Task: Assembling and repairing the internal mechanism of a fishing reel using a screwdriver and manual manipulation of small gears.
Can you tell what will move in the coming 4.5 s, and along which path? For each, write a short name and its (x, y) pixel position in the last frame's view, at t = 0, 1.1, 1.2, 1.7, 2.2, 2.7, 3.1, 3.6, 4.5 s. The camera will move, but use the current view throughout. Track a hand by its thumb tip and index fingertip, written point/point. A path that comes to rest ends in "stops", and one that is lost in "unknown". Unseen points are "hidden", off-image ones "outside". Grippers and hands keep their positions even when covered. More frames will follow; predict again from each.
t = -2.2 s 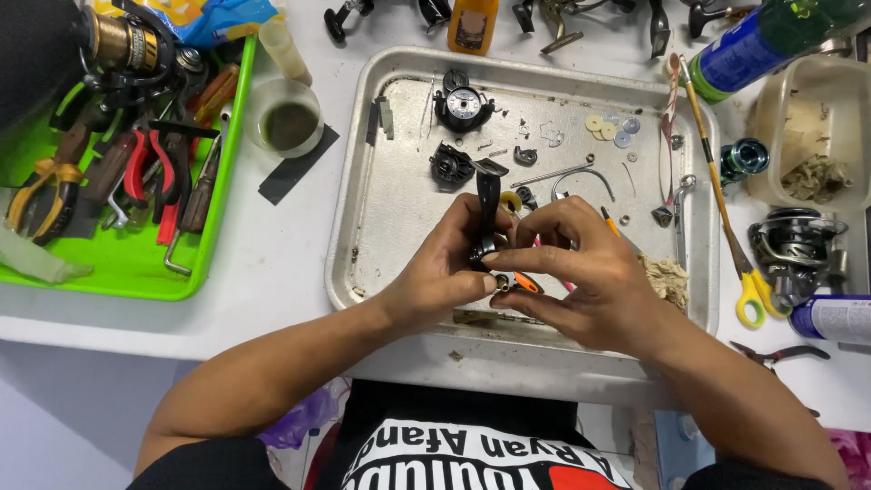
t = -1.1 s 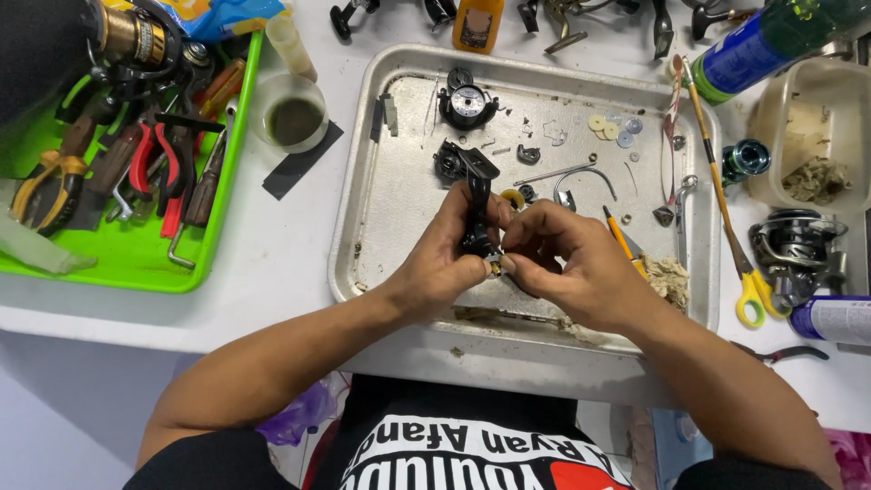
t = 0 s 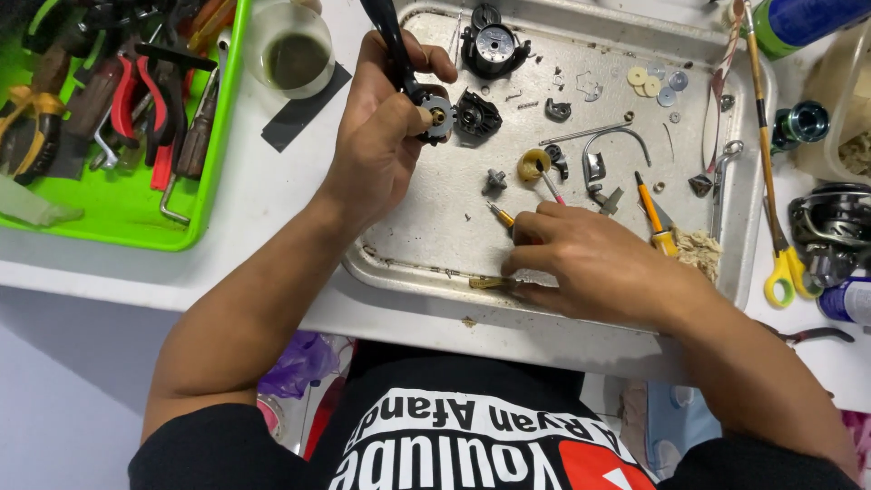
black fishing reel body: (408, 79) (415, 92) (416, 90) (418, 91) (431, 95) (440, 104) (440, 102) (437, 100) (410, 86)
small flat brown strip: (491, 283) (445, 241) stops
left hand: (420, 116)/(417, 64) (423, 125)/(423, 71) (423, 124)/(423, 73) (427, 125)/(427, 73) (438, 139)/(445, 86) (453, 151)/(461, 98) (453, 152)/(464, 99) (450, 148)/(460, 95) (420, 124)/(420, 68)
right hand: (512, 297)/(506, 276) (533, 280)/(540, 271) (521, 292)/(535, 273) (504, 285)/(528, 279) (510, 269)/(524, 266) (519, 293)/(524, 275) (520, 290)/(533, 285) (525, 294)/(541, 291) (558, 267)/(544, 249)

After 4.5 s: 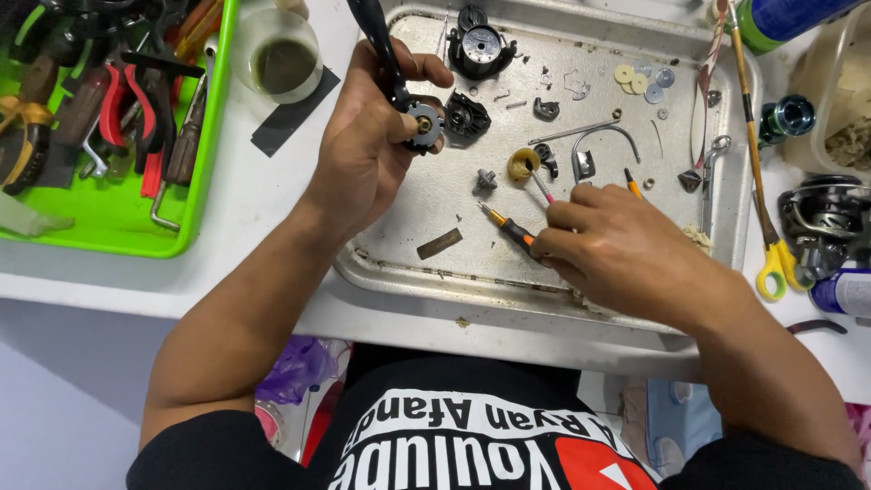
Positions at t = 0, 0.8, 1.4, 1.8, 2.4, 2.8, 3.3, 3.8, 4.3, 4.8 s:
left hand: (408, 127)/(407, 72) (393, 118)/(394, 61) (397, 119)/(396, 61) (398, 117)/(396, 60) (403, 123)/(402, 70) (405, 125)/(403, 69) (405, 122)/(404, 68) (405, 125)/(404, 70) (408, 126)/(409, 72) (417, 131)/(419, 76)
right hand: (551, 267)/(537, 249) (524, 269)/(507, 256) (496, 250)/(495, 233) (499, 245)/(507, 234) (489, 273)/(499, 259) (494, 300)/(502, 285) (501, 248)/(495, 240) (499, 280)/(511, 270) (491, 271)/(483, 246) (413, 277)/(440, 266)

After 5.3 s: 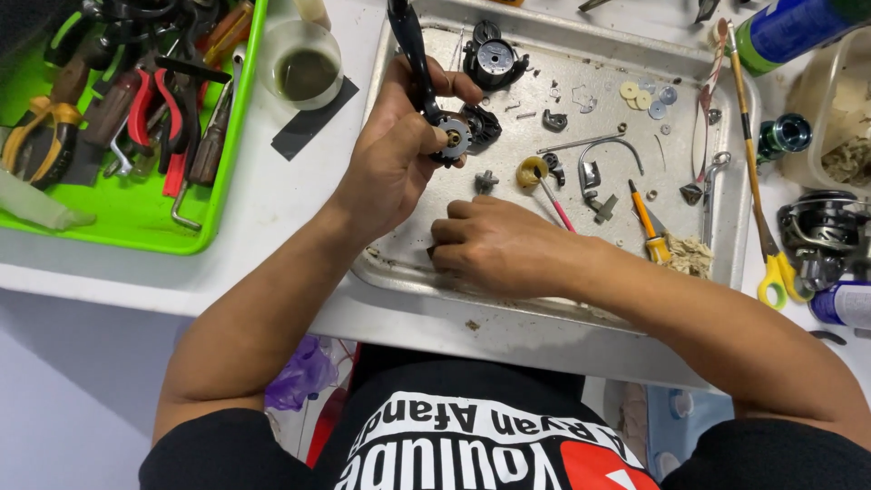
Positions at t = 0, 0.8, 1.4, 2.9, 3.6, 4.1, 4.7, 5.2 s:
right hand: (433, 274)/(457, 267) (438, 274)/(456, 265) (436, 272)/(464, 266) (464, 272)/(483, 261) (477, 258)/(485, 248) (457, 272)/(464, 263) (458, 271)/(471, 264) (475, 269)/(480, 255)

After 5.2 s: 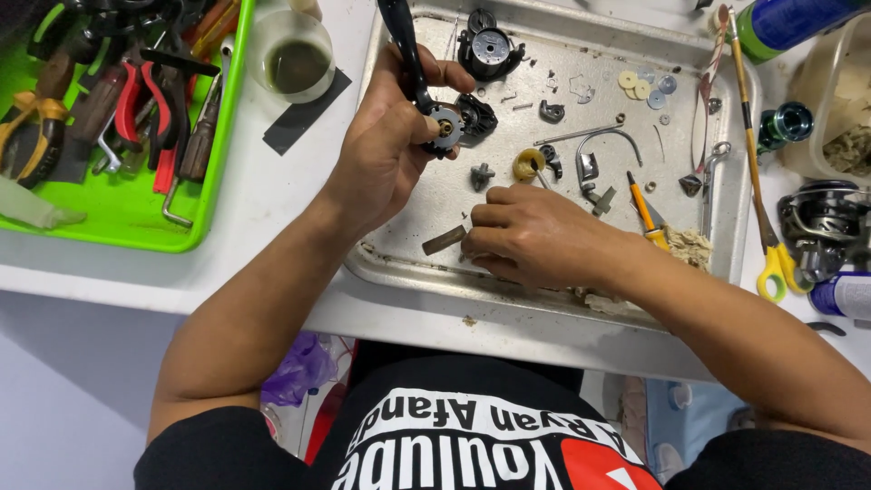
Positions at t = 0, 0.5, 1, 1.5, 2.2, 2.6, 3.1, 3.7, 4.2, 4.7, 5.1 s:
black fishing reel body: (421, 93) (419, 92) (423, 93) (454, 122) (490, 161) (495, 174) (480, 143) (513, 189) (503, 173) (481, 148) (472, 149)
thin pink-handled tool: (543, 181) (543, 181) (543, 181) (543, 181) (543, 181) (543, 181) (543, 181) (543, 181) (543, 181) (543, 181) (578, 199)
tiny metal pin: hidden hidden hidden (532, 199) (510, 203) (512, 199) (536, 180) hidden hidden hidden hidden
left hand: (429, 128)/(432, 74) (428, 131)/(431, 76) (430, 134)/(436, 80) (461, 183)/(473, 117) (491, 212)/(488, 156) (495, 209)/(495, 149) (486, 202)/(490, 132) (496, 246)/(557, 185) (488, 233)/(550, 171) (461, 214)/(528, 131) (455, 214)/(518, 128)
right hand: (472, 264)/(477, 249) (468, 261)/(478, 256) (467, 260)/(479, 257) (538, 200)/(546, 195) (509, 196)/(529, 196) (515, 195)/(545, 194) (538, 182)/(551, 177) (563, 177)/(574, 167) (634, 169)/(654, 167) (628, 219)/(659, 199) (557, 215)/(579, 217)

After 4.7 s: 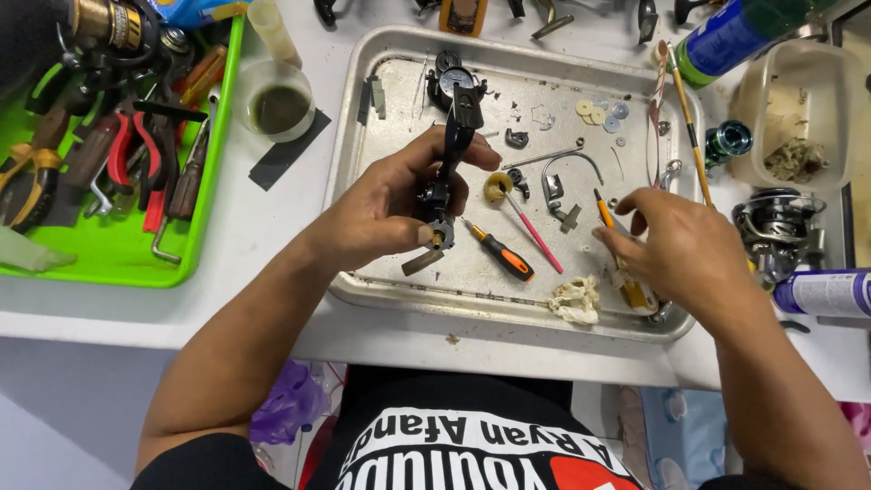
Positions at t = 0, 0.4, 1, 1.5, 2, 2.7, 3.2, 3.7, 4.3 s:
black fishing reel body: (444, 174) (433, 175) (430, 170) (432, 175) (432, 177) (441, 184) (444, 185) (450, 198) (452, 247)
yellow-orange screwdriver: (621, 261) (621, 261) (621, 261) (621, 261) (621, 261) (621, 261) (618, 245) (692, 227) (573, 245)
thin pink-handled tool: (532, 231) (530, 215) (554, 220) (546, 190) stops
left hand: (428, 234)/(485, 158) (420, 234)/(475, 155) (420, 231)/(474, 151) (420, 230)/(472, 153) (424, 230)/(475, 157) (428, 239)/(486, 166) (432, 240)/(492, 176) (426, 247)/(496, 191) (414, 289)/(499, 258)
right hand: (594, 233)/(621, 212) (529, 232)/(550, 233) (548, 220)/(572, 232) (535, 187)/(563, 203) (537, 179)/(564, 196) (606, 267)/(637, 256) (603, 255)/(644, 258) (680, 234)/(691, 224) (582, 251)/(542, 221)

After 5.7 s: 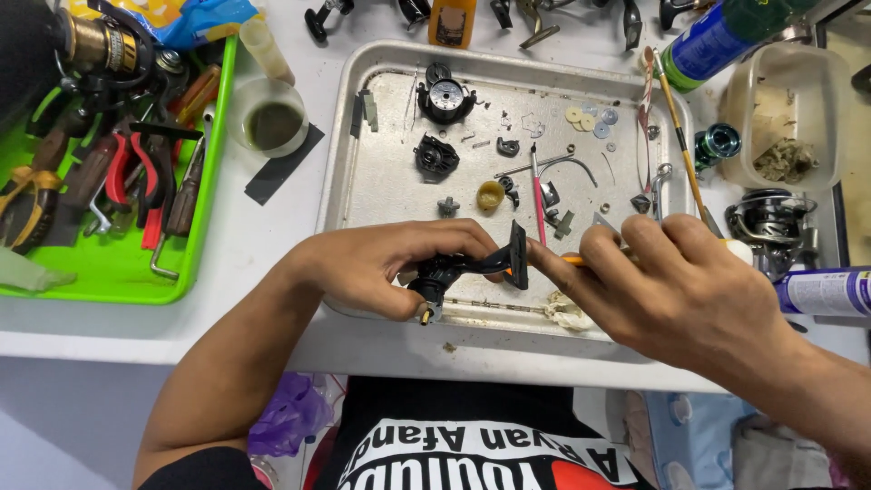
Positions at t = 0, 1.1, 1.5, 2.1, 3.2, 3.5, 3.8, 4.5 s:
black fishing reel body: (460, 269) (396, 143) (392, 138) (391, 141) (400, 142) (413, 149) (411, 155) (416, 159)
yellow-orange screwdriver: (599, 259) (536, 181) (515, 189) (507, 189) (571, 182) (573, 200) (541, 206) (530, 205)
left hand: (412, 304)/(506, 275) (395, 192)/(427, 123) (404, 183)/(418, 118) (405, 189)/(419, 122) (414, 192)/(423, 128) (428, 200)/(429, 135) (433, 203)/(415, 142) (432, 201)/(415, 147)
right hand: (584, 245)/(525, 231) (579, 199)/(548, 170) (556, 204)/(543, 182) (538, 196)/(538, 184) (581, 204)/(555, 169) (564, 208)/(547, 198) (527, 209)/(513, 196) (522, 210)/(494, 191)

